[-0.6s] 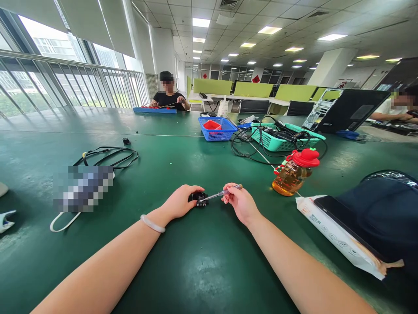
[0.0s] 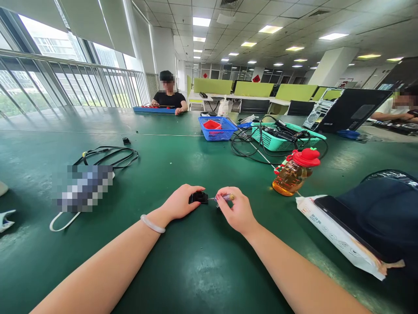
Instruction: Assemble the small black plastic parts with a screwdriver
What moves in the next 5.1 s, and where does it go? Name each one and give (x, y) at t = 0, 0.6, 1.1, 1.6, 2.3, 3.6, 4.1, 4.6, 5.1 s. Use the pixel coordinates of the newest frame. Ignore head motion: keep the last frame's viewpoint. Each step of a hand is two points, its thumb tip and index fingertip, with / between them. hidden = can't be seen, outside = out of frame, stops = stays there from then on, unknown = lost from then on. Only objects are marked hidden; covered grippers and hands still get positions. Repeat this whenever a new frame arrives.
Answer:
slim screwdriver: (221, 198) (218, 201) (225, 191) (220, 201) (219, 196) (233, 188) (238, 191) (236, 193) (231, 191)
black plastic housing: (198, 197) (198, 197) (198, 197) (197, 197) (197, 197) (190, 185) (191, 189) hidden hidden
left hand: (199, 203)/(205, 190) (199, 203)/(204, 189) (199, 203)/(204, 189) (200, 204)/(204, 189) (200, 204)/(205, 189) (187, 188)/(193, 181) (188, 191)/(193, 188) (201, 198)/(205, 188) (204, 205)/(210, 192)
right hand: (219, 195)/(217, 200) (214, 200)/(213, 205) (222, 187)/(221, 192) (216, 201)/(213, 205) (218, 194)/(215, 199) (235, 180)/(231, 187) (237, 178)/(237, 190) (235, 180)/(235, 192) (231, 181)/(230, 191)

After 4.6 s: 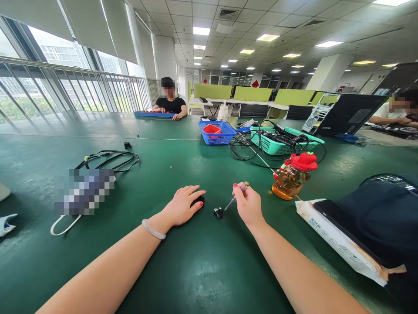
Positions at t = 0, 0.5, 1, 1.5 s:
small black part with metal pins: (219, 212) (211, 211) stops
left hand: (201, 202)/(205, 192) (204, 209)/(210, 196) (209, 216)/(211, 201) (214, 217)/(213, 208)

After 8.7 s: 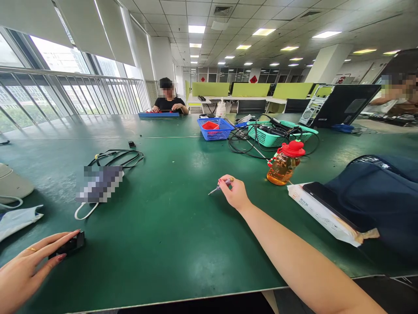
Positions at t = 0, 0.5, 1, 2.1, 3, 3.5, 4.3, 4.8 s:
slim screwdriver: (220, 186) (220, 186) (220, 186) (213, 184) (209, 203) (208, 204) (206, 208) (206, 204)
black plastic housing: hidden hidden (111, 218) (198, 190) stops
right hand: (220, 180)/(220, 187) (220, 180)/(220, 187) (220, 180)/(220, 187) (214, 190)/(207, 188) (204, 202)/(208, 206) (203, 206)/(207, 209) (204, 215)/(206, 213) (206, 206)/(205, 206)

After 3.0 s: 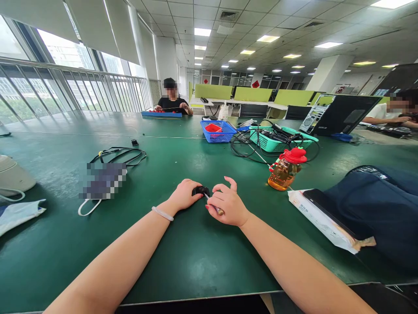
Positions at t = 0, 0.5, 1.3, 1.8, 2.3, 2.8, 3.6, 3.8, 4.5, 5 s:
slim screwdriver: (213, 204) (212, 206) (209, 210) (209, 205) (213, 202) (213, 202) (218, 196) stops
right hand: (208, 204)/(211, 207) (206, 208)/(210, 210) (206, 216)/(208, 215) (209, 207)/(208, 208) (218, 204)/(213, 206) (215, 204)/(212, 206) (218, 198)/(215, 200) stops

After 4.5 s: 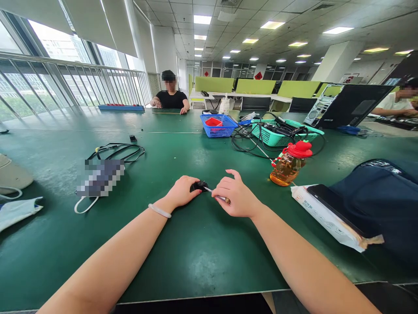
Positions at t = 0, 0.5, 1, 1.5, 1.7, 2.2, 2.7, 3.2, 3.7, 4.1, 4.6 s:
slim screwdriver: (216, 194) (216, 195) (216, 194) (222, 184) (222, 181) (222, 181) (220, 182) (220, 182) (220, 182) (220, 183) (221, 192)
small black part with metal pins: hidden hidden hidden hidden hidden hidden hidden hidden hidden (204, 192) (213, 209)
left hand: (201, 191)/(201, 183) (201, 191)/(201, 183) (201, 190)/(202, 183) (200, 190)/(201, 183) (200, 190)/(201, 183) (201, 191)/(203, 184) (203, 194)/(204, 187) (204, 194)/(204, 187) (204, 193)/(204, 187) (205, 196)/(207, 178) (205, 205)/(211, 186)
right hand: (217, 197)/(214, 199) (216, 197)/(213, 199) (217, 197)/(214, 199) (220, 186)/(219, 187) (221, 181)/(221, 181) (224, 175)/(222, 179) (222, 177)/(221, 181) (224, 175)/(223, 179) (224, 175)/(223, 179) (225, 175)/(223, 179) (221, 178)/(223, 187)

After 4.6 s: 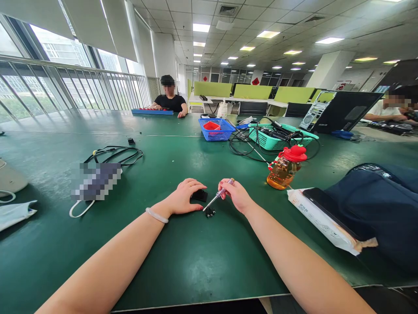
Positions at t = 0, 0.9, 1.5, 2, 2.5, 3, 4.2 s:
slim screwdriver: (218, 195) (214, 197) (213, 199) (218, 187) (214, 191) (230, 189) (232, 183)
black plastic housing: (199, 195) (197, 194) (198, 194) (198, 195) (197, 190) (189, 184) hidden
left hand: (202, 208)/(209, 189) (201, 202)/(200, 191) (202, 203)/(201, 192) (202, 203)/(201, 192) (203, 195)/(203, 186) (192, 185)/(190, 181) (212, 201)/(208, 183)
right hand: (219, 182)/(221, 190) (210, 196)/(210, 201) (212, 197)/(210, 202) (218, 183)/(217, 189) (210, 189)/(210, 194) (231, 172)/(231, 185) (239, 170)/(237, 179)

